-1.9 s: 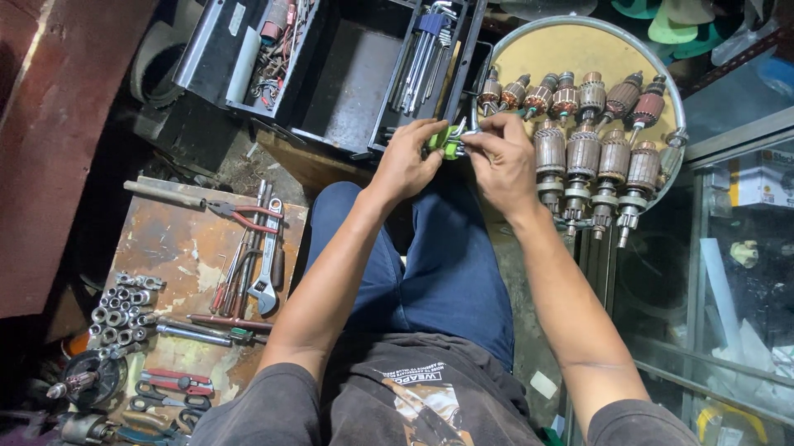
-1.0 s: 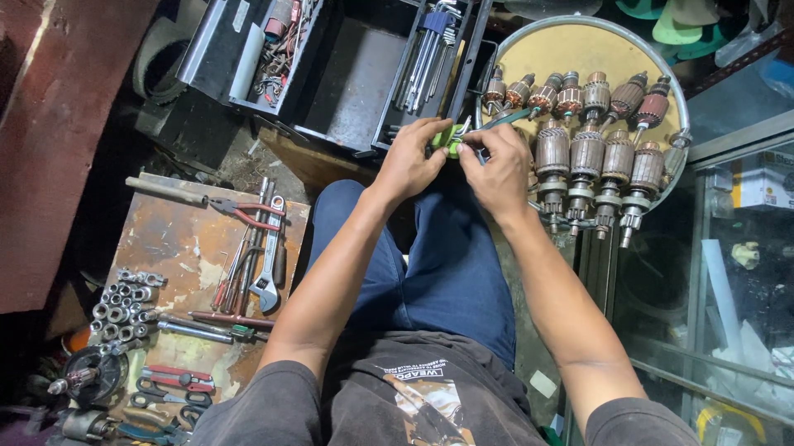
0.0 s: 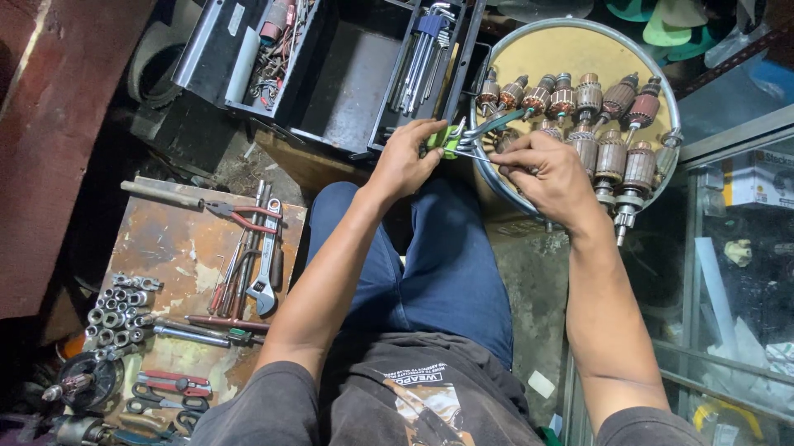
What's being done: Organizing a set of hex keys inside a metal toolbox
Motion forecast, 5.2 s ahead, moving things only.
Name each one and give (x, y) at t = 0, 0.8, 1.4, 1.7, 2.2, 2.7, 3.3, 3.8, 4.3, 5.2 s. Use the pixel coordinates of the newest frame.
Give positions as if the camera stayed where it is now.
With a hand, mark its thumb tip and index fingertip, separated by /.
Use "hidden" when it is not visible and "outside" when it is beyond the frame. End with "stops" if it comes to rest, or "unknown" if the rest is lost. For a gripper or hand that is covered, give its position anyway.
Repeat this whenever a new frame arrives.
hex key set in green holder: (444, 141) (445, 142) (446, 141) (446, 141) (449, 145) (449, 143) (454, 146) (455, 147) (448, 148) (440, 161)
right hand: (505, 172)/(494, 161) (505, 177)/(491, 169) (504, 174)/(494, 164) (504, 177)/(493, 164) (496, 157)/(479, 151) (474, 150)/(463, 131) (474, 132)/(472, 123) (468, 126)/(466, 116) (458, 131)/(460, 110) (439, 160)/(456, 116)

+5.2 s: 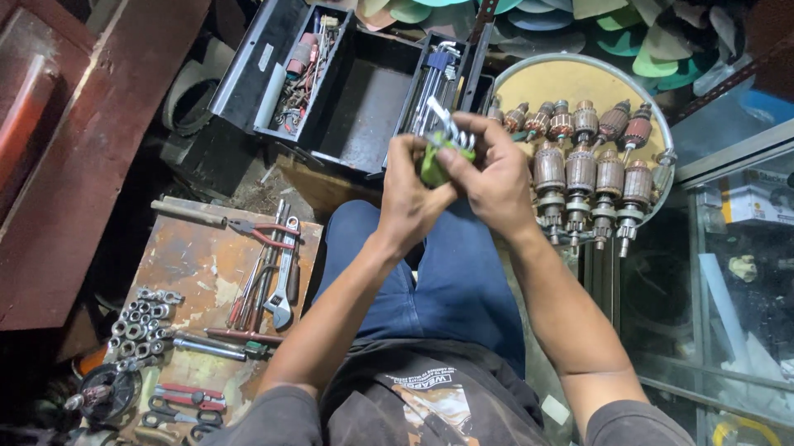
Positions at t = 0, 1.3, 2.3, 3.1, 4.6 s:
hex key set in green holder: (440, 159) (426, 226) (430, 230) (430, 228) (426, 235)
left hand: (466, 177)/(432, 147) (421, 234)/(426, 217) (431, 243)/(435, 222) (437, 242)/(431, 218) (416, 229)/(421, 217)
right hand: (439, 156)/(453, 118) (424, 232)/(428, 216) (434, 238)/(440, 229) (432, 228)/(432, 228) (428, 243)/(431, 232)

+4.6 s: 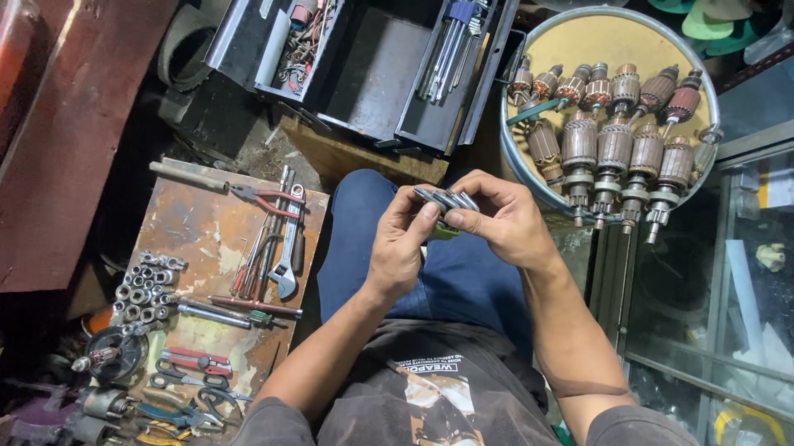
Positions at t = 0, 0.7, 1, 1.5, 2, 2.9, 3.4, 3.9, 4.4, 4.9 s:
right hand: (445, 222)/(450, 210) (456, 203)/(444, 182) (455, 202)/(454, 171) (447, 216)/(447, 184) (451, 207)/(460, 175) (451, 214)/(464, 193) (449, 220)/(462, 205) (449, 216)/(472, 186) (452, 211)/(450, 186) (449, 210)/(450, 198)

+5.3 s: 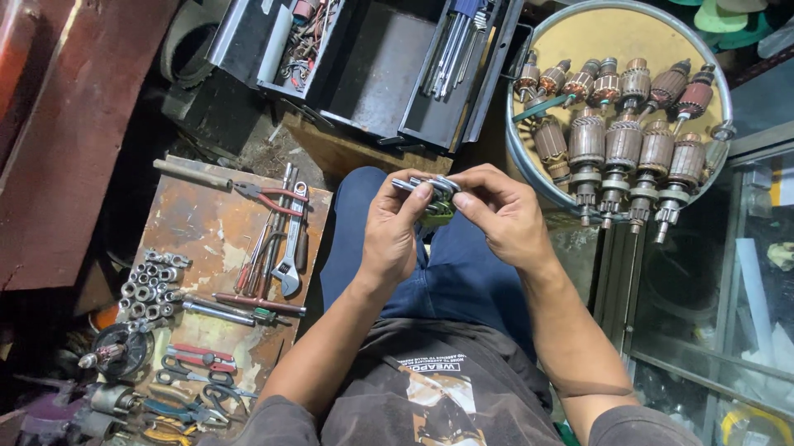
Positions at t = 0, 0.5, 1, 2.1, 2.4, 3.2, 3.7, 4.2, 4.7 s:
hex key set in green holder: (435, 206) (432, 200) (431, 201) (430, 200) (433, 199) (442, 173) (445, 164) (441, 169) (440, 173)
left hand: (429, 188)/(425, 179) (424, 179)/(421, 168) (425, 181)/(420, 173) (427, 176)/(421, 169) (426, 178)/(422, 170) (429, 138)/(412, 128) (430, 133)/(417, 122) (423, 133)/(420, 123) (418, 132)/(417, 118)
right hand: (453, 200)/(449, 183) (445, 204)/(453, 173) (448, 200)/(443, 195) (434, 210)/(437, 199) (432, 208)/(433, 198) (439, 205)/(439, 195) (444, 192)/(446, 190) (442, 191)/(440, 199) (442, 200)/(441, 200)

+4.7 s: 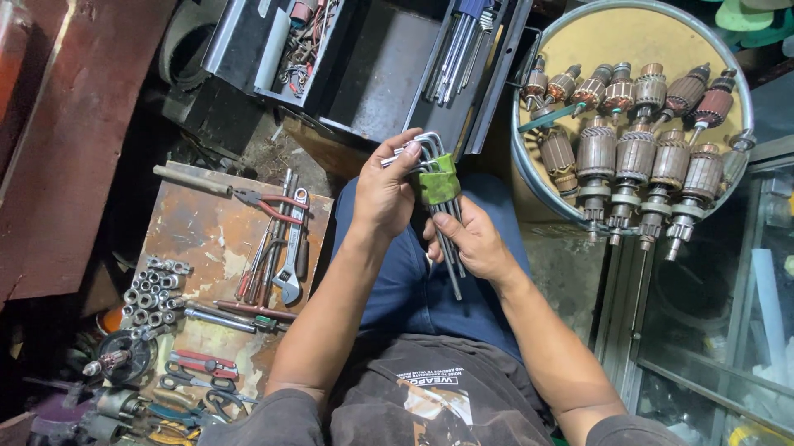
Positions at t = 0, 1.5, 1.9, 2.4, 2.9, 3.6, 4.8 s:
hex key set in green holder: (439, 187) (449, 185) (447, 187) (455, 176) (442, 102) (454, 76) (454, 81)
left hand: (415, 145)/(414, 128) (411, 133)/(430, 120) (427, 147)/(433, 123) (393, 130)/(399, 121) (452, 114)/(438, 93) (461, 32)/(465, 52) (476, 42)/(473, 53)
right hand: (442, 215)/(440, 214) (452, 214)/(448, 213) (445, 225)/(444, 213) (446, 209)/(448, 187) (435, 158)/(461, 98) (439, 140)/(447, 127) (436, 131)/(442, 126)

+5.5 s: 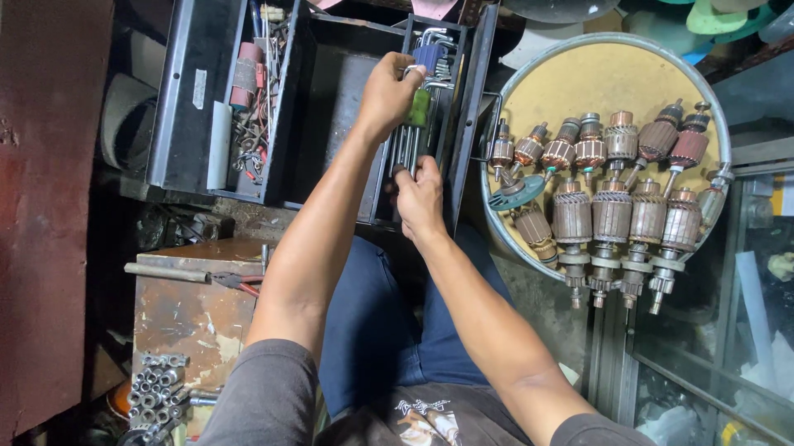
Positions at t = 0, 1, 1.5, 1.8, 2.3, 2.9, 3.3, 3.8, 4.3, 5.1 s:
left hand: (419, 71)/(412, 64) (405, 105)/(407, 85) (412, 100)/(414, 72) (414, 99)/(413, 70) (401, 97)/(416, 71) (396, 106)/(410, 67) (395, 105)/(405, 66) (398, 101)/(391, 73) (397, 98)/(392, 76) (402, 90)/(392, 82)
right hand: (399, 170)/(404, 162) (409, 168)/(418, 158) (400, 166)/(407, 167) (399, 165)/(413, 161) (395, 176)/(422, 149) (402, 181)/(422, 147) (405, 183)/(424, 138) (403, 179)/(422, 134) (418, 135)/(403, 155) (419, 136)/(405, 159)

